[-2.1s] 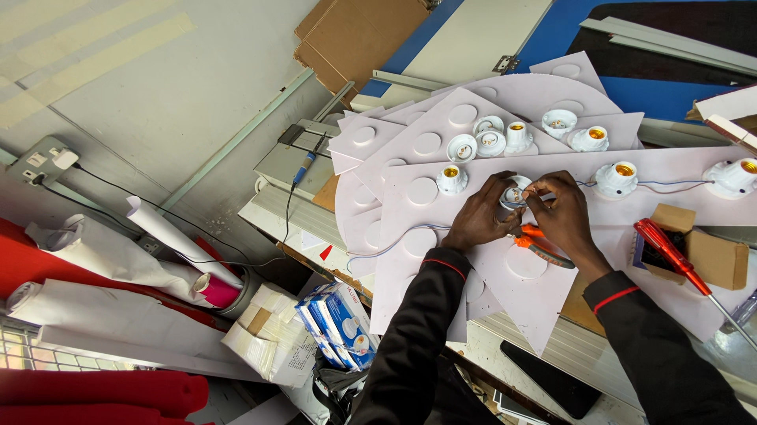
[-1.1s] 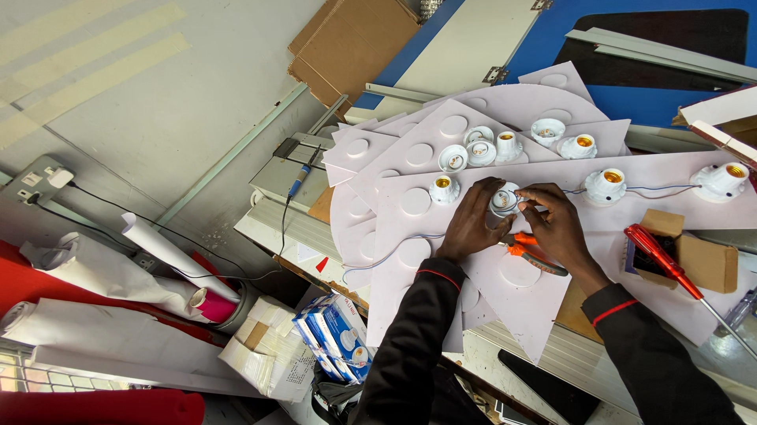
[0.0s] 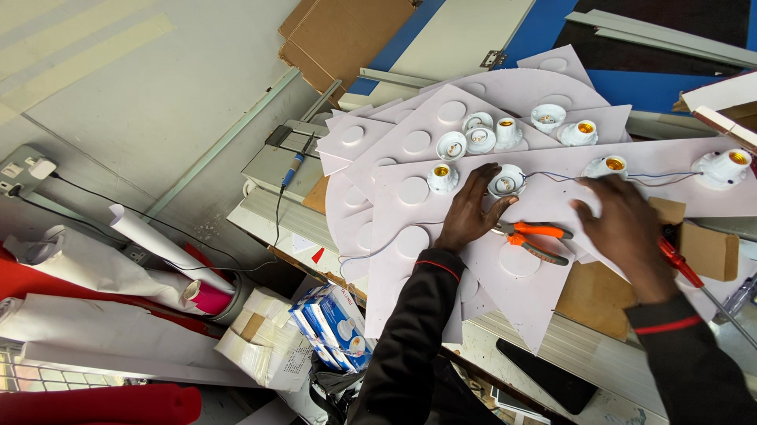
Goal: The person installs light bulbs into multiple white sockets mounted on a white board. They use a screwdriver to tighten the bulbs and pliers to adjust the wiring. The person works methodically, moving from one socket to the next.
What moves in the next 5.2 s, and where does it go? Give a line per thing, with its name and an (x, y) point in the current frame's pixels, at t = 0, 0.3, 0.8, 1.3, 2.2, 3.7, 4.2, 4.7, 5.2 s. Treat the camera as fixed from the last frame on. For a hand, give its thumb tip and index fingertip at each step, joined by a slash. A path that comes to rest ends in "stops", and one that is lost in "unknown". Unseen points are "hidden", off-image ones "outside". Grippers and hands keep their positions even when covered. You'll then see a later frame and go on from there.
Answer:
red-handled screwdriver: (691, 276) (646, 236) (648, 229) (541, 164) (509, 154) (500, 153) (491, 157) (518, 159) (509, 156)
right hand: (576, 202)/(580, 179) (623, 241)/(643, 221) (618, 204)/(629, 190) (577, 132)/(599, 120) (528, 133)/(558, 84) (518, 131)/(520, 116) (539, 130)/(517, 104) (546, 136)/(563, 112) (548, 144)/(554, 109)

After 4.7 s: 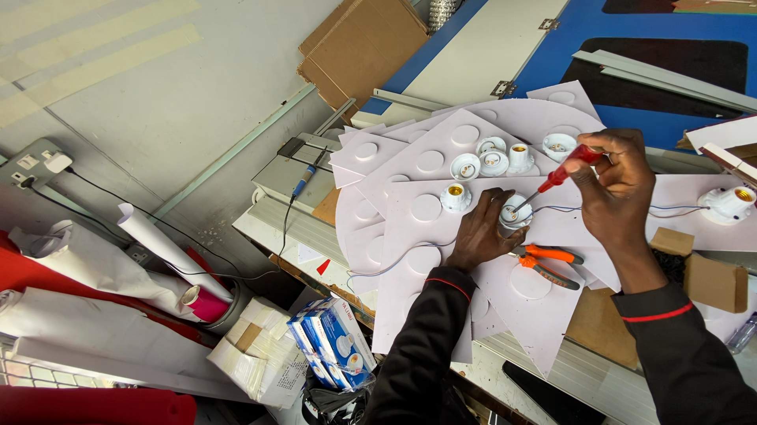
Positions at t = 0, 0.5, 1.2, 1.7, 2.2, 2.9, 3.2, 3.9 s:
red-handled screwdriver: (558, 177) (550, 175) (572, 172) (577, 173) (581, 176) (590, 183) (586, 184) (583, 185)
right hand: (567, 161)/(585, 140) (570, 169)/(576, 136) (617, 155)/(612, 130) (625, 159)/(621, 125) (599, 162)/(631, 123) (608, 170)/(654, 134) (601, 172)/(644, 140) (593, 166)/(631, 141)

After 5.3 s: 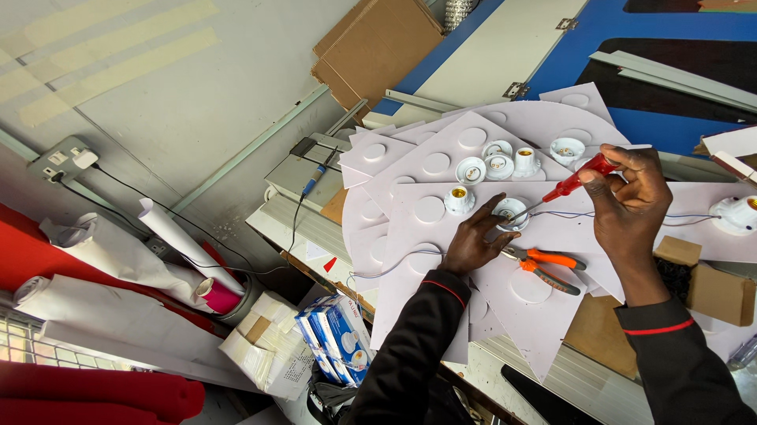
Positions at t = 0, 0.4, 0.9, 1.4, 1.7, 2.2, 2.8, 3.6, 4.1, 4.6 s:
red-handled screwdriver: (567, 187) (560, 185) (555, 181) (550, 186) (545, 191) (546, 191) (548, 192) (663, 242) (624, 238) (632, 253)
right hand: (583, 174)/(607, 152) (579, 171)/(590, 151) (565, 171)/(584, 144) (554, 182)/(577, 141) (550, 181)/(563, 148) (560, 187)/(562, 147) (545, 187)/(566, 146) (700, 236)/(734, 253) (641, 253)/(654, 249) (660, 274)/(664, 252)

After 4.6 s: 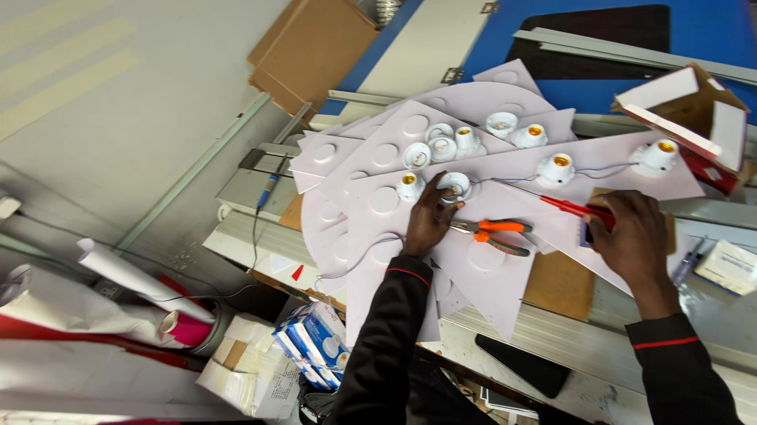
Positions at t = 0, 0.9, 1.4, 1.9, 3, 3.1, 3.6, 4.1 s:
red-handled screwdriver: (568, 207) (557, 218) stops
small clear-handled screwdriver: (687, 264) (691, 261) (686, 237) (458, 169) (439, 167) (438, 167) (439, 161) (436, 159)
right hand: (593, 221)/(594, 200) (687, 310)/(666, 274) (714, 249)/(687, 225) (461, 168)/(467, 162) (435, 172)/(434, 153) (435, 173)/(436, 155) (435, 167)/(437, 149) (435, 168)/(432, 148)

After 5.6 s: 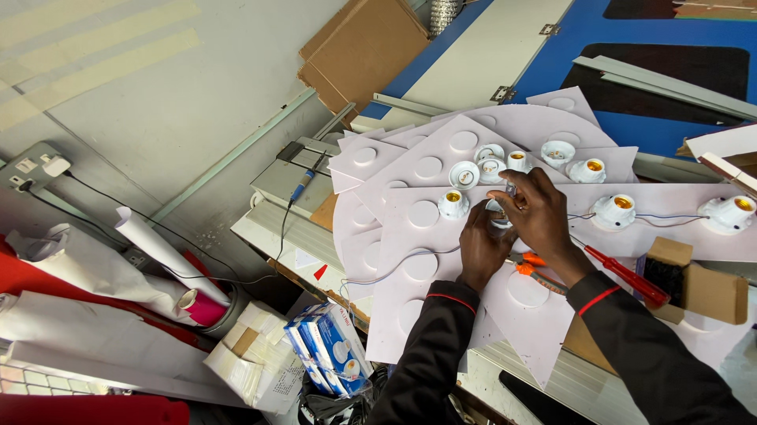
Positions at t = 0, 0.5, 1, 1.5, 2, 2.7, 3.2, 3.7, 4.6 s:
left hand: (516, 227)/(502, 215) (518, 220)/(503, 216) (519, 217)/(501, 211) (519, 223)/(502, 213) (516, 224)/(500, 216) (516, 224)/(498, 206) (515, 222)/(502, 208) (519, 218)/(500, 208) (502, 214)/(500, 221)
right hand: (492, 193)/(502, 176) (499, 188)/(503, 166) (496, 183)/(510, 163) (496, 197)/(508, 182) (499, 193)/(498, 167) (496, 197)/(496, 176) (500, 189)/(502, 170) stops

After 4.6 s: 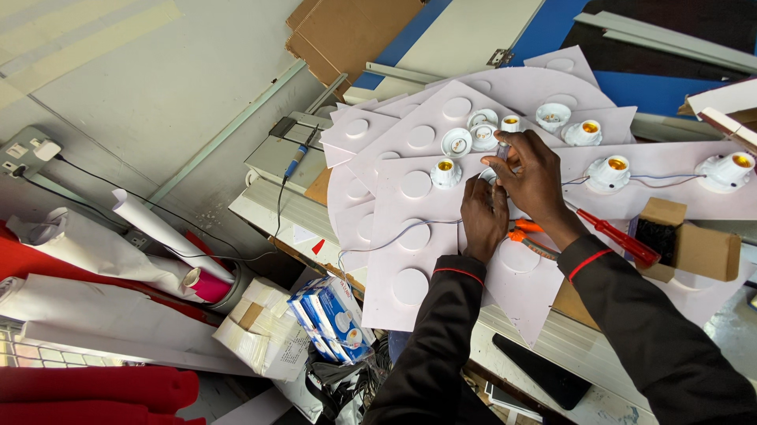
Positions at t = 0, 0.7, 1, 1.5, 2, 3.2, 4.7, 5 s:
white lamp socket: (488, 182) (487, 186) (490, 180) (489, 180) (499, 183) (501, 187) (508, 188) (501, 192)
small clear-handled screwdriver: (502, 153) (503, 160) (502, 158) (500, 162) (507, 167) (513, 159) (518, 166) (512, 162)
left hand: (496, 182)/(494, 190) (495, 185)/(496, 184) (497, 184)/(493, 167) (493, 185)/(490, 171) (495, 185)/(499, 176) (504, 196)/(505, 167) (506, 196)/(506, 172) (506, 196)/(505, 180)
right hand: (485, 157)/(497, 136) (489, 160)/(497, 141) (490, 160)/(495, 141) (487, 164)/(492, 145) (497, 166)/(501, 147) (515, 162)/(508, 138) (517, 153)/(506, 145) (496, 161)/(493, 147)

